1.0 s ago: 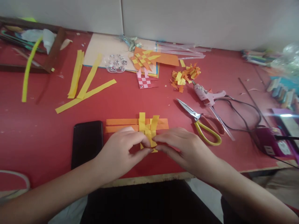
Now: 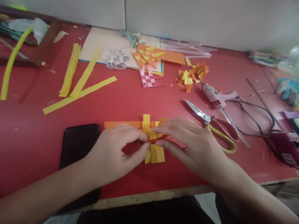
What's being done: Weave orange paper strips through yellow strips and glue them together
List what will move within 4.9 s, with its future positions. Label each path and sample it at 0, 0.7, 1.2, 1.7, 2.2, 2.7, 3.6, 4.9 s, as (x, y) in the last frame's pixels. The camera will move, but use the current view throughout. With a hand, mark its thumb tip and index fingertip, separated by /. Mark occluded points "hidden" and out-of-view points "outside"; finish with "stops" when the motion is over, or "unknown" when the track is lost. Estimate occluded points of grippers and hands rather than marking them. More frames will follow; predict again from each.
left hand: (146, 143)/(146, 146) (139, 142)/(140, 140) (142, 144)/(140, 139) (141, 144)/(140, 138) (142, 143)/(140, 141) (141, 139)/(142, 138) (144, 141)/(141, 144) (138, 141)/(141, 141)
right hand: (160, 140)/(153, 135) (155, 136)/(152, 136) (154, 138)/(147, 139) (153, 137)/(148, 141) (154, 137)/(147, 140) (153, 136)/(149, 142) (163, 136)/(161, 135) (166, 135)/(165, 139)

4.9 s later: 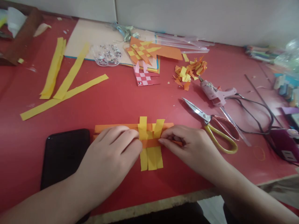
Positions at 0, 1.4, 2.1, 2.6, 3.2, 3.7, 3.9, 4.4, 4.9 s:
orange paper strip: (145, 144) (146, 144) (148, 143) (147, 143) (149, 142) (146, 144) (145, 144) (132, 144) (143, 147)
left hand: (133, 146)/(137, 145) (136, 149)/(142, 144) (133, 153)/(143, 143) (130, 155)/(142, 144) (133, 153)/(145, 141) (135, 152)/(142, 146) (137, 153)/(143, 141) (138, 166)/(126, 149) (135, 155)/(140, 151)
right hand: (164, 138)/(163, 142) (162, 148)/(150, 145) (165, 154)/(150, 143) (179, 153)/(164, 143) (174, 145)/(170, 140) (173, 149)/(166, 146) (175, 146)/(168, 145) (141, 155)/(140, 149) (161, 146)/(154, 143)

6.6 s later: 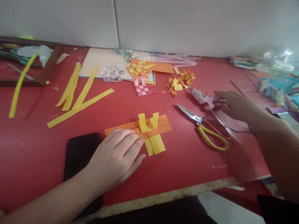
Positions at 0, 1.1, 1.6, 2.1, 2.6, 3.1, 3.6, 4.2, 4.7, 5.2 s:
pink hot glue gun: (203, 100) hidden (171, 130) (170, 128) (164, 126) (181, 123) (180, 123) (180, 123) (196, 118) (212, 114)

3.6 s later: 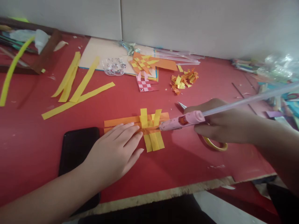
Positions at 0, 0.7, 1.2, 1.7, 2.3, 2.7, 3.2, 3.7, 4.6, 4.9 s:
pink hot glue gun: (182, 121) (183, 121) (198, 117) (216, 113) (203, 103) stops

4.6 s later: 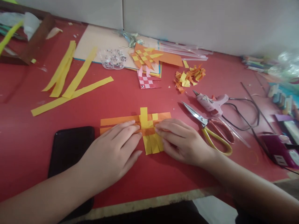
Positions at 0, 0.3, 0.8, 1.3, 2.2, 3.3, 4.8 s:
left hand: (138, 148)/(141, 133) (138, 148)/(141, 134) (138, 148)/(141, 134) (139, 149)/(140, 132) (137, 148)/(142, 128) (137, 148)/(142, 129) (143, 131)/(140, 114)
right hand: (165, 138)/(154, 136) (166, 138)/(155, 134) (167, 138)/(156, 133) (148, 125)/(144, 103) (153, 163)/(144, 138) (150, 150)/(146, 133) (160, 119)/(157, 119)

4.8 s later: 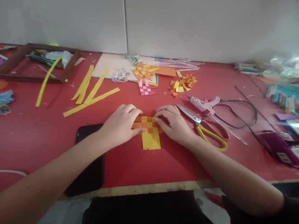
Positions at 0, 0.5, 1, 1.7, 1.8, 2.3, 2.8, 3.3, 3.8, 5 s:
yellow and orange woven paper piece: (150, 126) (152, 129) (157, 131) (151, 128) (151, 129) (150, 127) (159, 112) (143, 129) (137, 118) (138, 110)
orange paper strip: (149, 131) (151, 134) (157, 137) (151, 134) (151, 135) (151, 132) (160, 116) (151, 143) (143, 130) (145, 118)
left hand: (143, 129)/(141, 115) (141, 119)/(142, 118) (142, 124)/(146, 119) (141, 120)/(141, 116) (143, 121)/(142, 117) (146, 124)/(142, 111) (141, 118)/(132, 98) (146, 120)/(145, 112) (136, 110)/(132, 103) (132, 106)/(133, 100)
right hand: (157, 118)/(155, 119) (157, 119)/(158, 122) (160, 118)/(161, 120) (161, 118)/(163, 112) (162, 118)/(163, 112) (170, 109)/(163, 108) (169, 114)/(167, 110) (154, 137)/(147, 139) (160, 130)/(154, 129) (180, 115)/(176, 118)

